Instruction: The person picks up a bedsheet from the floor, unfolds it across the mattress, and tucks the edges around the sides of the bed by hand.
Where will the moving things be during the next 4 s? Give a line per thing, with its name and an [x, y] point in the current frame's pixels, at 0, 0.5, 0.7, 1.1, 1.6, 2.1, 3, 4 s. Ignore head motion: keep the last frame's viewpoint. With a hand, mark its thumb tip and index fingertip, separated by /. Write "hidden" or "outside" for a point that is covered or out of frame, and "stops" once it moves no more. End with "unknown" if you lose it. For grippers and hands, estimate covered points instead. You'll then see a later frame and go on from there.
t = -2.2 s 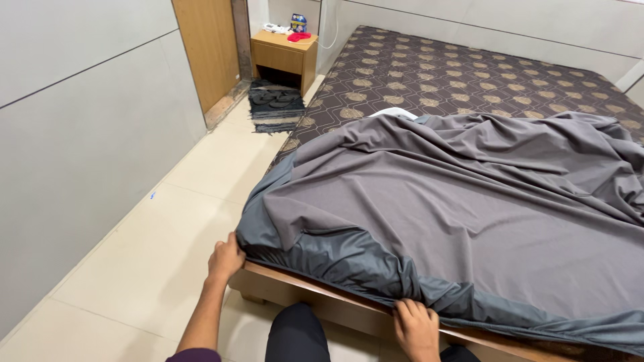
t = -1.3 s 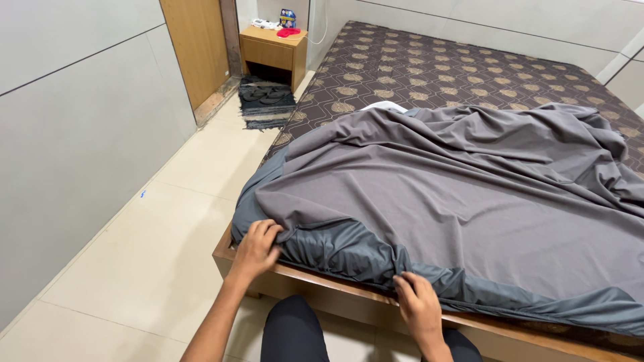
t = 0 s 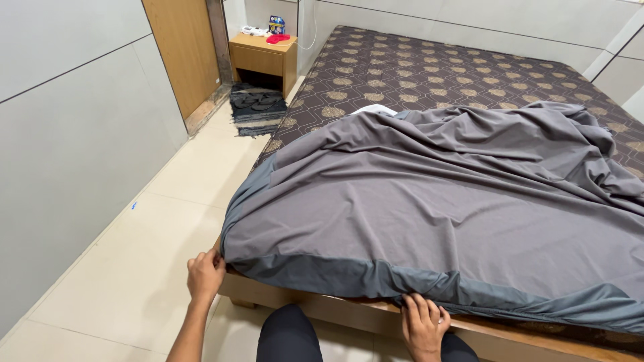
grey fitted bedsheet: [448, 203] [447, 192] [451, 190] [447, 180] [449, 187] [444, 186] [448, 191] [447, 195]
left hand: [222, 262]/[218, 260] [230, 214]/[227, 216] [232, 197]/[229, 199] [254, 175]/[250, 173] [248, 164]/[237, 160] [307, 236]/[302, 206] [341, 295]/[346, 285] [238, 266]/[237, 256]
right hand: [404, 308]/[408, 296] [411, 305]/[410, 292] [396, 249]/[396, 228] [372, 251]/[378, 217] [372, 251]/[378, 220] [375, 254]/[382, 225] [371, 338]/[373, 326] [462, 330]/[478, 310]

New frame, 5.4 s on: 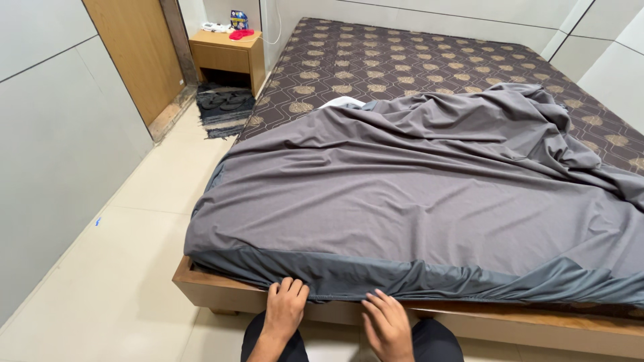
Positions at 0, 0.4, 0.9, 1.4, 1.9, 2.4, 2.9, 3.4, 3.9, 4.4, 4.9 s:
grey fitted bedsheet: [415, 184] [411, 185] [409, 178] [412, 179] [412, 176] [409, 174] [400, 176] [372, 168] [389, 171] [384, 170] [381, 167]
left hand: [301, 298]/[304, 293] [295, 254]/[286, 239] [310, 238]/[298, 207] [310, 245]/[301, 210] [317, 233]/[306, 202] [314, 233]/[304, 202] [311, 235]/[300, 205] [297, 207]/[289, 189] [256, 141]/[257, 132] [253, 152]/[242, 137] [294, 170]/[287, 162]
right hand: [368, 315]/[368, 302] [424, 259]/[444, 249] [437, 262]/[447, 261] [469, 287]/[472, 286] [410, 241]/[416, 220] [425, 215]/[433, 197] [431, 189]/[442, 176] [317, 203]/[321, 185] [314, 205]/[321, 181] stops

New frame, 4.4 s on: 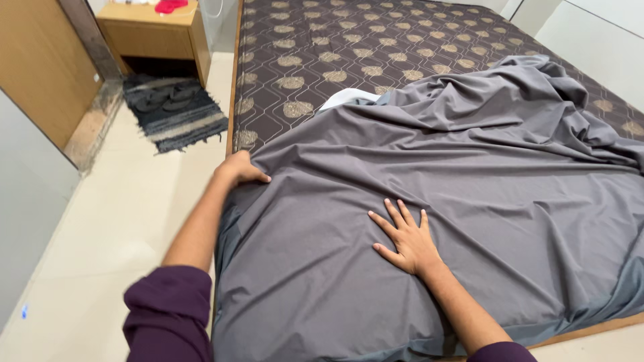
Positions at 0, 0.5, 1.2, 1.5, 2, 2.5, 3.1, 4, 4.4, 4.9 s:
grey fitted bedsheet: [443, 183] [459, 187] [456, 182] [461, 180] [434, 177] [433, 181] [430, 182] [435, 211] [426, 205] [424, 210]
left hand: [265, 177]/[241, 158] [337, 201]/[320, 189] [291, 123]/[286, 118] [288, 111]/[288, 103] [298, 231]/[286, 199] [311, 225]/[296, 197] [311, 210]/[302, 184] outside/[215, 359] outside outside/[228, 359]
right hand: [373, 246]/[371, 212] [372, 248]/[371, 214] [373, 251]/[372, 216] [375, 249]/[375, 214] [366, 246]/[368, 211] [373, 243]/[372, 209] [379, 239]/[378, 206] outside outside outside

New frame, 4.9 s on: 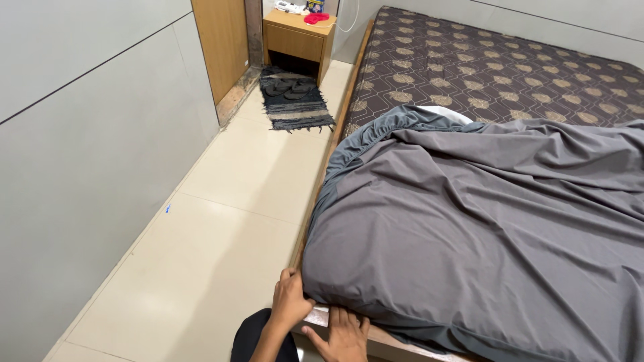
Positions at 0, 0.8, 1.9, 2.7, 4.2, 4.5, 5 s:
grey fitted bedsheet: [493, 213] [510, 220] [507, 220] [503, 221] [498, 199] [503, 194] [510, 193]
left hand: [312, 300]/[306, 274] [352, 254]/[348, 231] [319, 230]/[311, 211] [329, 220]/[323, 215] [325, 137]/[319, 138] [352, 153]/[348, 139] [396, 176]/[396, 159]
right hand: [305, 330]/[334, 302] [309, 340]/[342, 306] [397, 257]/[403, 257] [391, 248]/[396, 237] [385, 226]/[396, 202] stops

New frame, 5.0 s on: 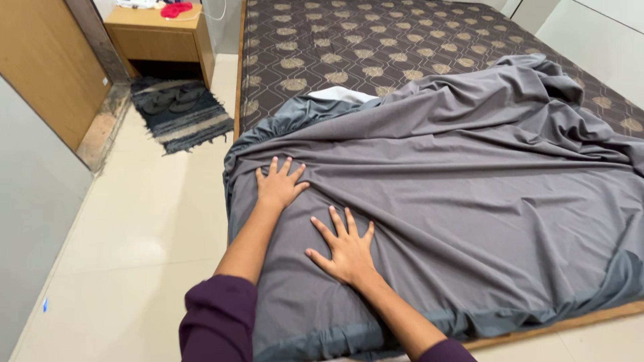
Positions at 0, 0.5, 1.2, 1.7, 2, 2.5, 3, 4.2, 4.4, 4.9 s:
grey fitted bedsheet: [423, 176] [432, 195] [434, 197] [436, 201] [437, 210] [441, 214] [437, 216] [426, 213] [420, 220] [410, 215]
left hand: [309, 187]/[305, 167] [297, 354]/[294, 337] outside outside outside/[216, 361] [230, 328]/[233, 342] [233, 331]/[231, 346] outside/[230, 352] outside/[221, 355] [220, 355]/[219, 348]
right hand: [308, 254]/[315, 219] [307, 258]/[315, 223] outside/[362, 351] outside/[365, 354] outside outside/[318, 357] outside outside outside outside/[207, 316]

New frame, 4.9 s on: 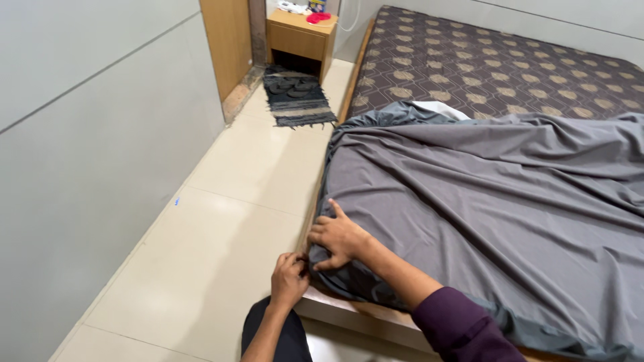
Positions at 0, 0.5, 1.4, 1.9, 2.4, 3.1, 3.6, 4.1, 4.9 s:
grey fitted bedsheet: [495, 209] [490, 202] [496, 200] [498, 208] [494, 196] [495, 188] [495, 181] [504, 186] [545, 212]
left hand: [305, 271]/[306, 265] [314, 262]/[316, 241] [302, 274]/[305, 266] [341, 252]/[335, 230] [364, 209]/[354, 189] [374, 175]/[359, 152] [381, 159]/[371, 136] [409, 179]/[403, 146] [417, 250]/[410, 216]
right hand: [316, 269]/[310, 235] [329, 268]/[322, 239] [383, 292]/[383, 282] [370, 309]/[373, 304] [383, 253]/[398, 225] [397, 219]/[411, 197] [396, 215]/[409, 193] [400, 218]/[414, 197] [537, 301]/[547, 273]

